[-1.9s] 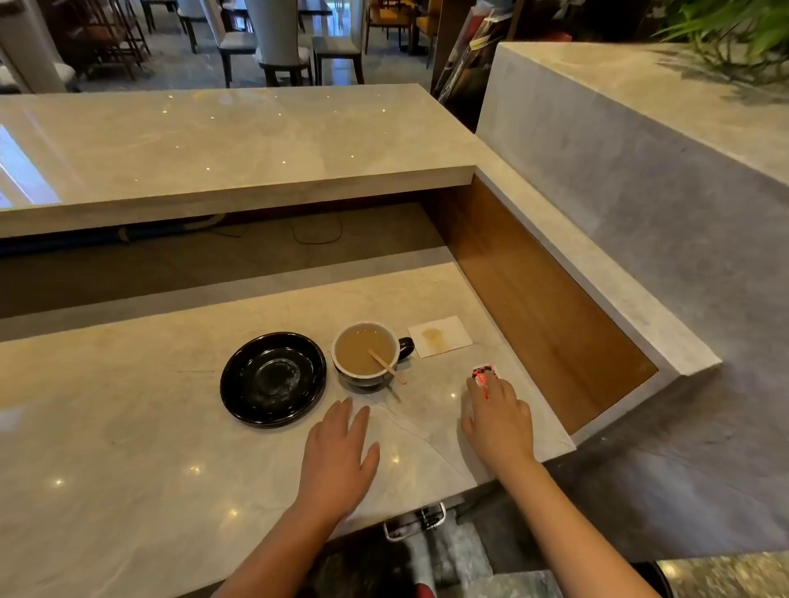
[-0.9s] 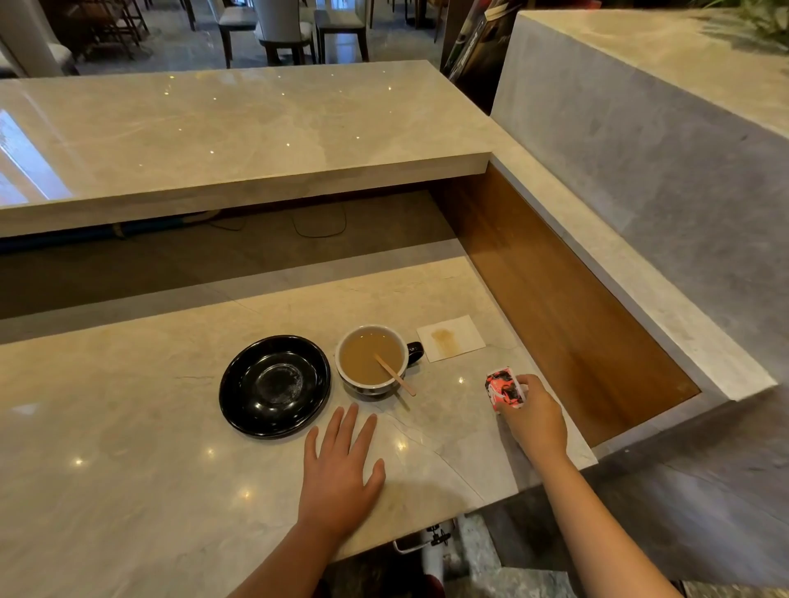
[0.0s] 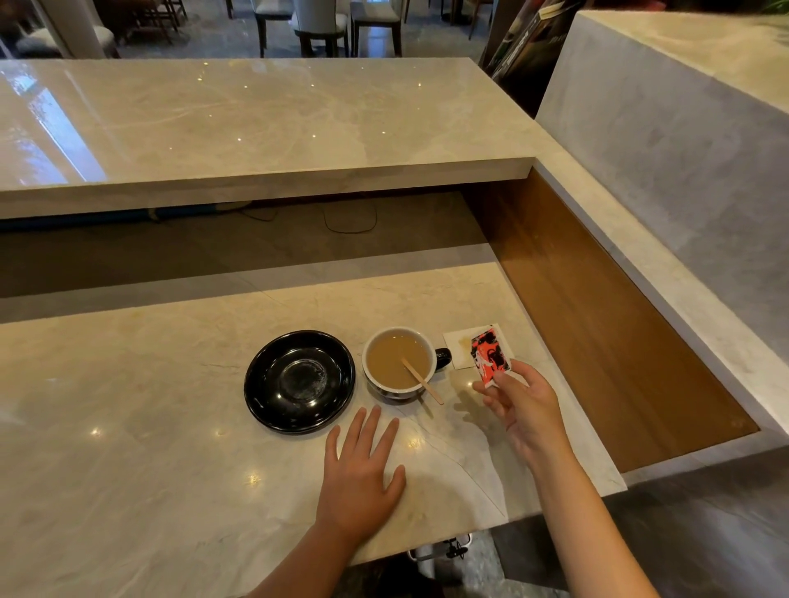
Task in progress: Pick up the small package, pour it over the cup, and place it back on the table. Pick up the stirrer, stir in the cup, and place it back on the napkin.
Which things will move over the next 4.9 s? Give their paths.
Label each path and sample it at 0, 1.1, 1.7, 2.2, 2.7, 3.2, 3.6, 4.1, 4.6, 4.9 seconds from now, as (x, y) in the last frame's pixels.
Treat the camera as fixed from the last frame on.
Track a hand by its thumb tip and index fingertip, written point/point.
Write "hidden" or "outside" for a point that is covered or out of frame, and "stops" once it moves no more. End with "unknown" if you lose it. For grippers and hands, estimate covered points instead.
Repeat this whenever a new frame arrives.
small red and black packet: (489, 354) (426, 325) (491, 340) (531, 395) stops
wooden stirrer: (422, 381) (422, 381) (422, 381) (422, 381) (422, 381) (422, 381) (421, 383) (411, 349) (441, 356) (423, 358)
right hand: (492, 372)/(496, 356) (442, 328)/(436, 315) (491, 359)/(493, 351) (547, 402)/(545, 399) (534, 409)/(536, 390) (513, 412)/(514, 392) (431, 397)/(426, 382) (420, 347)/(415, 341) (455, 344)/(447, 351) (443, 350)/(431, 353)

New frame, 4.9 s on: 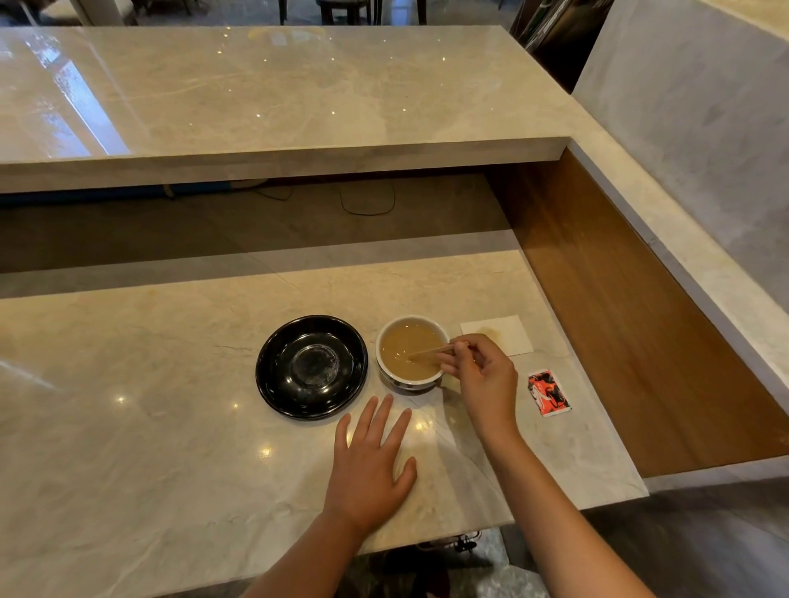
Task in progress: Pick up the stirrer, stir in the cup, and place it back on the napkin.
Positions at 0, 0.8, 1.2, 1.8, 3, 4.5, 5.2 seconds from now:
wooden stirrer: (439, 350) (454, 347) (439, 346) (456, 344) (453, 348) (473, 352) (520, 330)
right hand: (461, 343)/(447, 346) (471, 334)/(459, 343) (466, 340)/(453, 340) (470, 332)/(461, 339) (468, 334)/(458, 343) (511, 338)/(495, 342) (532, 339)/(523, 327)

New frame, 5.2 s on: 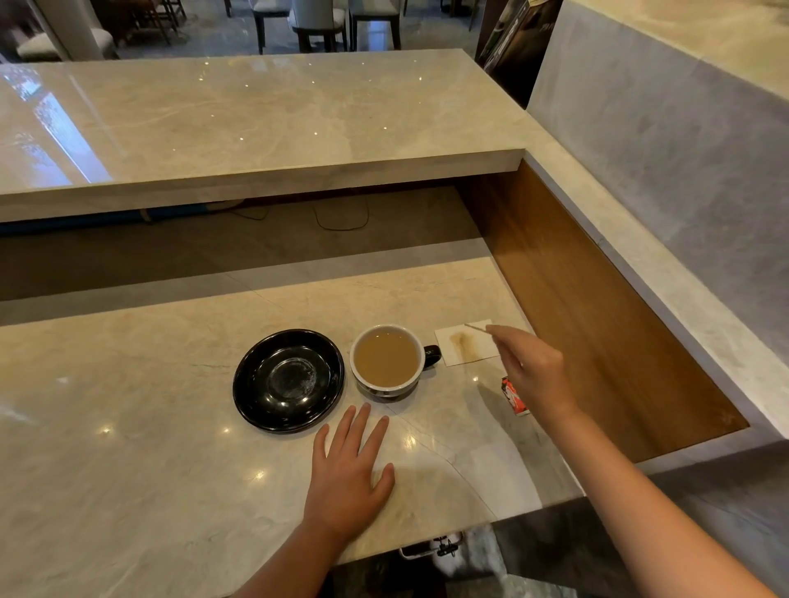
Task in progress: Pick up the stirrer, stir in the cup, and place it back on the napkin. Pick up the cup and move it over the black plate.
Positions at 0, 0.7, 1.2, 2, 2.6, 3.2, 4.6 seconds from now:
wooden stirrer: (488, 332) (460, 368) stops
black and white coffee cup: (387, 361) (387, 361) (387, 361) (387, 361) (379, 359) (324, 353) (279, 365)
left hand: (389, 465)/(381, 420) (389, 464)/(382, 419) (390, 463)/(382, 418) (390, 467)/(383, 423) (391, 465)/(383, 421) (386, 472)/(381, 426) (366, 496)/(367, 444)
right hand: (496, 339)/(489, 329) (473, 405)/(467, 392) (472, 427)/(466, 410) (370, 392)/(365, 318) (372, 396)/(359, 326) (315, 392)/(304, 320) (266, 405)/(263, 329)

